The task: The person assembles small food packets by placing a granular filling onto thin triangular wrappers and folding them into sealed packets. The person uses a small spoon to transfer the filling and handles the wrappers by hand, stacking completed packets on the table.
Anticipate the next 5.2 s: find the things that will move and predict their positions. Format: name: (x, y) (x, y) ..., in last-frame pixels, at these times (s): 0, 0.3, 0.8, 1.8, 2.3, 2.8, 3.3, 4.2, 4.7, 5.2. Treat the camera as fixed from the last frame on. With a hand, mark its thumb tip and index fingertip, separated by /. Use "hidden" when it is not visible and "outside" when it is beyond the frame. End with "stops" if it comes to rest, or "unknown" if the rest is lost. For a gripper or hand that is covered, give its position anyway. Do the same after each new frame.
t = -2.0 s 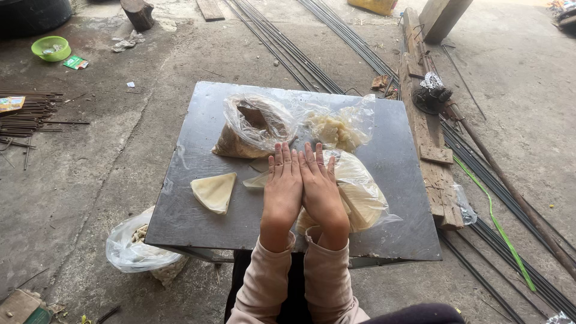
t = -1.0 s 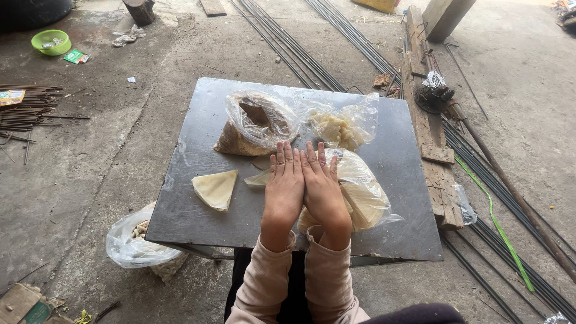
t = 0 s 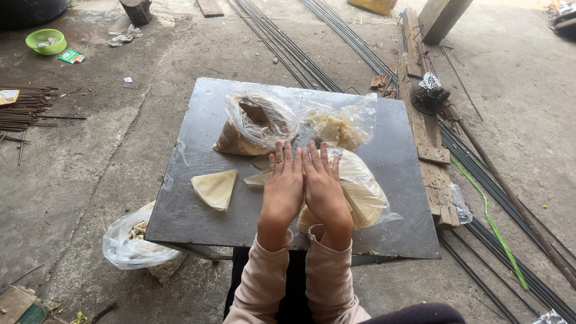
large clear plastic bag of triangular wrappers: (356, 191) (356, 191) (372, 201) (406, 175) stops
small white spoon: hidden (284, 212) (284, 212) (284, 212) (334, 190) (342, 186) (342, 186) (342, 186) (342, 186) (345, 177)
thin triangular wrapper: (256, 179) (256, 179) (256, 179) (255, 183) (264, 191) (317, 180) (306, 189) (300, 216) (299, 226) (292, 217)
left hand: (297, 172)/(298, 144) (274, 177)/(273, 168) (266, 201)/(261, 191) (267, 188)/(262, 184) (274, 203)/(269, 197) (299, 222)/(300, 216) (308, 235)/(300, 217) (291, 220)/(292, 209) stops
right hand: (307, 174)/(304, 148) (321, 168)/(318, 163) (329, 208)/(330, 196) (289, 242)/(279, 218) (321, 213)/(321, 204) (313, 224)/(303, 204) (317, 225)/(314, 216) (303, 227)/(303, 207) (303, 231)/(302, 208) (336, 201)/(340, 191)

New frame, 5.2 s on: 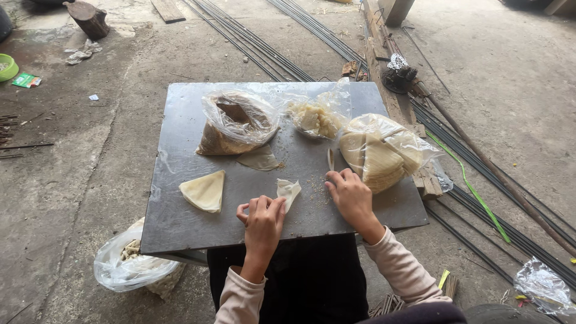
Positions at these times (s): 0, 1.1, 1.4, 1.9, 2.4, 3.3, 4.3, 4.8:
thin triangular wrapper: (286, 194) (292, 192) (298, 192) (296, 191) (296, 193) (282, 198) (284, 200) (285, 201)
left hand: (286, 207)/(284, 199) (288, 210)/(287, 203) (290, 211)/(292, 199) (305, 209)/(299, 196) (284, 199)/(282, 194) (276, 213)/(275, 192) (303, 218)/(288, 196) (292, 213)/(284, 200)
right hand: (326, 184)/(329, 174) (302, 207)/(299, 195) (311, 214)/(304, 201) (328, 132)/(325, 125) (329, 122)/(322, 115) (334, 130)/(330, 131) (338, 139)/(323, 134) (309, 202)/(290, 188)

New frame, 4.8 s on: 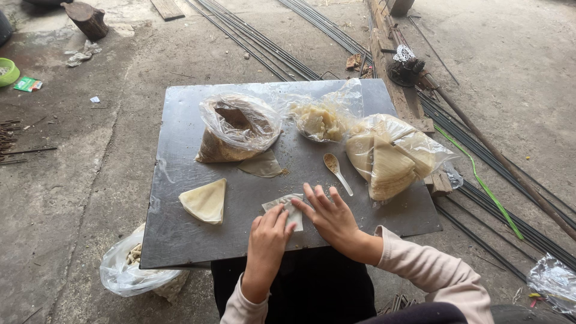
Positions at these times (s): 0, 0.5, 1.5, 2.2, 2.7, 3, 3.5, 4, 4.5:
small white spoon: (337, 171) (337, 171) (315, 143) (250, 129) (272, 119) (298, 183) (298, 221) (311, 199) (316, 196)
thin triangular wrapper: (288, 210) (291, 212) (297, 215) (284, 213) (286, 217) (284, 218) (286, 217) (287, 221) (287, 224)
left hand: (295, 223)/(286, 209) (288, 221)/(285, 210) (290, 228)/(291, 213) (284, 225)/(285, 216) (284, 233)/(284, 226) (283, 235)/(282, 226) (281, 237)/(281, 228) stops
right hand: (313, 211)/(292, 197) (313, 210)/(291, 198) (336, 150)/(332, 145) (260, 135)/(253, 136) (298, 117)/(289, 116) (324, 175)/(314, 177) (324, 226)/(313, 217) (335, 200)/(329, 193) (302, 245)/(310, 234)

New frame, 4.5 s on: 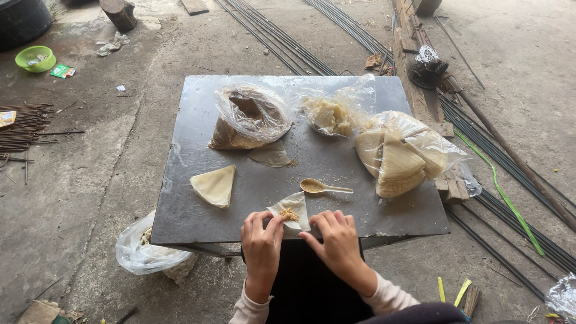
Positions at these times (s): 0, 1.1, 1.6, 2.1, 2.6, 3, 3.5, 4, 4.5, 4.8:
thin triangular wrapper: (291, 212) (288, 209) (287, 208) (287, 210) (290, 208) (291, 206) (288, 206) (273, 215) hidden hidden
left hand: (282, 225)/(280, 216) (285, 230)/(287, 223) (289, 224)/(286, 209) (285, 227)/(288, 217) (283, 214)/(283, 208) (287, 213)/(283, 208) (284, 228)/(285, 214) (266, 230)/(269, 220) outside outside
right hand: (303, 233)/(312, 224) (298, 218)/(301, 216) (297, 220)/(299, 219) (297, 234)/(295, 221) (294, 219)/(294, 215) (292, 220)/(293, 207) (291, 222)/(291, 215) (283, 232)/(282, 219) (290, 225)/(286, 217) (305, 220)/(300, 214)

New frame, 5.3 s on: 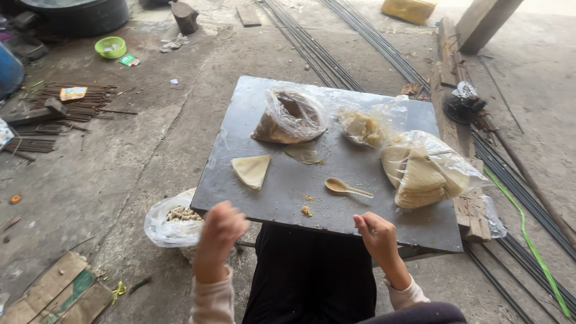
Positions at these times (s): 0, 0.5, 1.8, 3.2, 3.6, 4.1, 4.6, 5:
small white spoon: (345, 188) (348, 189) (341, 178) (355, 174) (366, 173) stops
thin translucent triangular wrapper: (303, 153) (316, 158) (282, 180) (303, 172) (316, 179) (317, 183) (375, 199) (480, 151)
left hand: (237, 214)/(240, 222) (310, 163)/(308, 155) (272, 174)/(271, 166) (296, 173)/(293, 173) (306, 181)/(306, 178) (308, 182)/(308, 176) (283, 181)/(286, 175) (386, 181)/(386, 171)
right hand: (355, 215)/(358, 218) (359, 199)/(361, 185) (319, 224)/(312, 216) (342, 190)/(339, 182) (325, 189)/(322, 182) (330, 182)/(326, 178) (383, 186)/(377, 182) (481, 139)/(490, 154)

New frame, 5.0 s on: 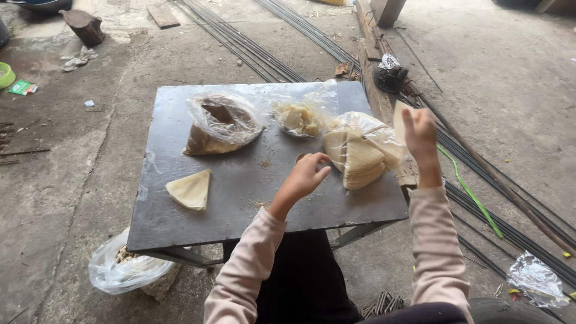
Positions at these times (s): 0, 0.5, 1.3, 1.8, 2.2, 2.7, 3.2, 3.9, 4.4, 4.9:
large clear plastic bag of triangular wrappers: (362, 148) (363, 160) (373, 191) (362, 170) (366, 175) (368, 178) (375, 181) (369, 179) (361, 170) (357, 167)
thin translucent triangular wrapper: (401, 120) (377, 125) (387, 191) (388, 155) (333, 247) (359, 193) (364, 184) hidden hidden hidden
left hand: (327, 168)/(325, 158) (335, 146)/(326, 143) (343, 182)/(355, 181) (347, 201)/(341, 174) (341, 216)/(325, 215) (354, 227)/(347, 228) (345, 223)/(332, 225) (329, 211)/(337, 206) (344, 194)/(343, 189) (323, 165)/(326, 163)
right hand: (401, 109)/(411, 120) (373, 126)/(375, 129) (381, 193)/(388, 190) (394, 157)/(396, 160) (328, 243)/(344, 243) (348, 197)/(364, 185) (338, 204)/(358, 184) (342, 225)/(355, 203) (344, 198)/(348, 196) (371, 181)/(395, 148)

